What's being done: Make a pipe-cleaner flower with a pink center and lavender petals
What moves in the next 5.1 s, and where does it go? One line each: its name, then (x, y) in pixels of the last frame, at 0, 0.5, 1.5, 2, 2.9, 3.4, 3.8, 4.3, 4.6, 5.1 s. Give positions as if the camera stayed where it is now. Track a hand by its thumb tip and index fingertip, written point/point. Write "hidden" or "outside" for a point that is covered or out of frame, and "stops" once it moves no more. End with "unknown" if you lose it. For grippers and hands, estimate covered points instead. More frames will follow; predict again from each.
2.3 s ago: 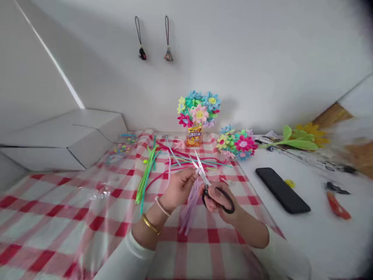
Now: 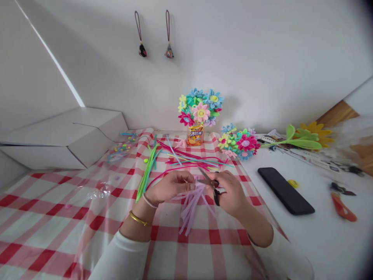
black-handled scissors: (212, 184) (238, 168) (229, 170) (225, 169) (233, 168) (229, 168) (211, 176) stops
long lavender pipe cleaner: (198, 185) (214, 184) (211, 182) (204, 178) (209, 187) (204, 185) (180, 171) (184, 171) (184, 173) (184, 177)
left hand: (195, 186)/(193, 184) (204, 189)/(207, 191) (209, 188)/(211, 194) (198, 180)/(197, 187) (210, 185)/(214, 191) (212, 190)/(214, 185) (186, 166)/(181, 165) (187, 166)/(184, 166) (184, 167)/(185, 166) (181, 163)/(182, 165)
right hand: (210, 186)/(205, 177) (220, 183)/(222, 172) (216, 173)/(219, 168) (212, 180)/(215, 171) (217, 174)/(222, 166) (216, 173)/(218, 166) (200, 188)/(204, 179) (205, 186)/(206, 178) (203, 188)/(205, 179) (202, 190)/(204, 181)

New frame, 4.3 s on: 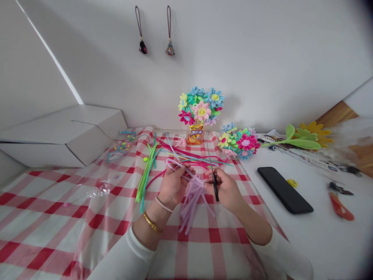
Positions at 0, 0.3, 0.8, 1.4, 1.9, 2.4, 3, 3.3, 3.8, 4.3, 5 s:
black-handled scissors: (213, 177) (213, 175) (212, 176) (211, 175) (222, 171) (221, 171) (222, 175) (223, 177) (218, 172) (204, 183) (207, 181)
long lavender pipe cleaner: (184, 170) (184, 172) (185, 176) (186, 180) (194, 187) (193, 213) (191, 220) (190, 220) (189, 189) (185, 180) (181, 182)
left hand: (188, 165)/(184, 165) (185, 165)/(185, 165) (182, 162)/(183, 163) (175, 157)/(176, 163) (199, 176)/(203, 185) (204, 205)/(203, 216) (203, 212)/(201, 221) (205, 212)/(203, 223) (191, 166)/(194, 172) (179, 161)/(180, 164) (177, 156)/(180, 154)
right hand: (206, 185)/(207, 177) (203, 187)/(205, 178) (203, 189)/(204, 180) (204, 185)/(204, 179) (208, 178)/(212, 171) (213, 187)/(210, 175) (213, 199)/(207, 185) (209, 196)/(208, 184) (205, 178)/(208, 172) (194, 196)/(198, 187) (198, 191)/(200, 184)

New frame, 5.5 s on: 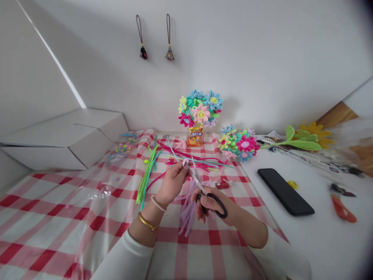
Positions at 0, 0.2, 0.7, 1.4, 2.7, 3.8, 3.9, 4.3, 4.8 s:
black-handled scissors: (202, 191) (205, 182) (207, 184) (228, 182) (250, 191) stops
long lavender pipe cleaner: (191, 176) (195, 189) (196, 190) (177, 191) hidden hidden hidden hidden hidden
bunch of cut lavender pipe cleaners: (189, 210) (189, 210) (189, 210) (189, 210) (186, 195) (182, 171) (182, 170) (183, 177) hidden
left hand: (190, 165)/(193, 166) (202, 177)/(200, 187) (202, 178)/(203, 185) (181, 160)/(187, 164) (186, 191)/(189, 189) (194, 172)/(197, 171) (193, 171)/(196, 170) (192, 174)/(194, 176) unknown
right hand: (201, 198)/(195, 202) (208, 189)/(202, 199) (208, 189)/(205, 202) (220, 188)/(223, 185) (213, 195)/(217, 201) (191, 185)/(192, 187) (193, 182)/(192, 182) (197, 181)/(198, 186) (203, 182)/(202, 184)

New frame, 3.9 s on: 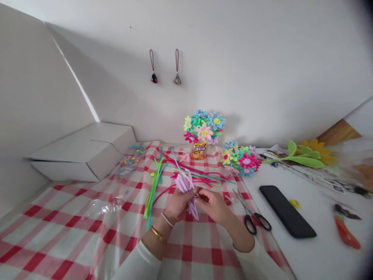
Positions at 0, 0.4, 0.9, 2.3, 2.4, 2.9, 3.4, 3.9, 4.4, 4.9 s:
bunch of cut lavender pipe cleaners: (188, 194) (189, 196) hidden (178, 206) stops
short lavender pipe cleaner piece: hidden (198, 192) (195, 187) (187, 181) (187, 181) (190, 196) (191, 195) (190, 203) (202, 195) hidden
right hand: (197, 200)/(196, 200) (201, 199)/(201, 205) (206, 201)/(205, 202) (190, 174)/(190, 173) (197, 184)/(194, 187) (197, 196)/(192, 196) (198, 197)/(195, 202) (201, 209)/(205, 220) (208, 202)/(209, 212) (204, 181)/(204, 185)

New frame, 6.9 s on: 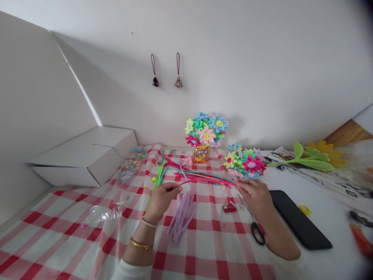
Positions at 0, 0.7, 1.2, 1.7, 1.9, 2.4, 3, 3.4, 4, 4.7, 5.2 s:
hot pink pipe cleaner: (207, 180) (213, 196) (217, 228) (211, 223) (211, 224) (210, 224) (208, 222) (209, 221) (209, 223) (209, 209) (213, 197)
light blue pipe cleaner: (205, 175) (205, 175) (205, 175) (205, 175) (192, 174) (188, 175) (191, 176) (199, 165) (198, 174) (217, 181) (217, 181)
pale yellow pipe cleaner: (205, 178) (205, 178) (205, 178) (205, 178) (205, 178) (200, 181) (197, 183) (196, 177) stops
left hand: (182, 188)/(182, 189) (188, 209)/(188, 212) (191, 237)/(189, 235) (192, 249)/(192, 243) (192, 249)/(193, 244) (192, 248)/(192, 244) (192, 249)/(191, 245) (191, 246)/(192, 244) (192, 247)/(193, 244) (191, 236)/(192, 232) (197, 208)/(192, 211)
right hand: (238, 186)/(234, 185) (239, 196)/(236, 200) (223, 190)/(223, 197) (211, 176)/(209, 177) (210, 173)/(208, 174) (206, 180)/(205, 180) (200, 177)/(201, 176) (206, 169)/(206, 171) (202, 178)/(205, 182) (220, 207)/(215, 209) (223, 199)/(217, 198)

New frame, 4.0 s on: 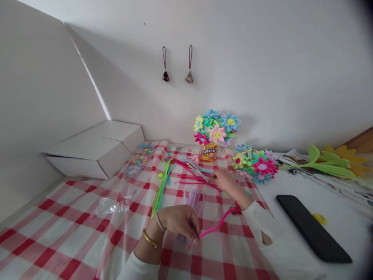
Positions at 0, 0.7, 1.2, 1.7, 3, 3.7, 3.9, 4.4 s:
hot pink pipe cleaner: (219, 225) (220, 211) (223, 198) (228, 205) (241, 197) (243, 213) (245, 209) (246, 217)
light blue pipe cleaner: (207, 173) (226, 181) stops
left hand: (201, 247)/(200, 244) (200, 237)/(200, 232) (206, 209)/(200, 211) (215, 228)/(210, 226) (208, 204)/(209, 205) (214, 201)/(212, 202) (213, 206)/(214, 209) (215, 204)/(214, 206)
right hand: (210, 178)/(212, 181) (230, 209)/(224, 211) (232, 201)/(226, 199) (219, 213)/(215, 214) (218, 201)/(214, 204) (222, 204)/(215, 204) (221, 206)/(217, 210) (220, 206)/(217, 208)

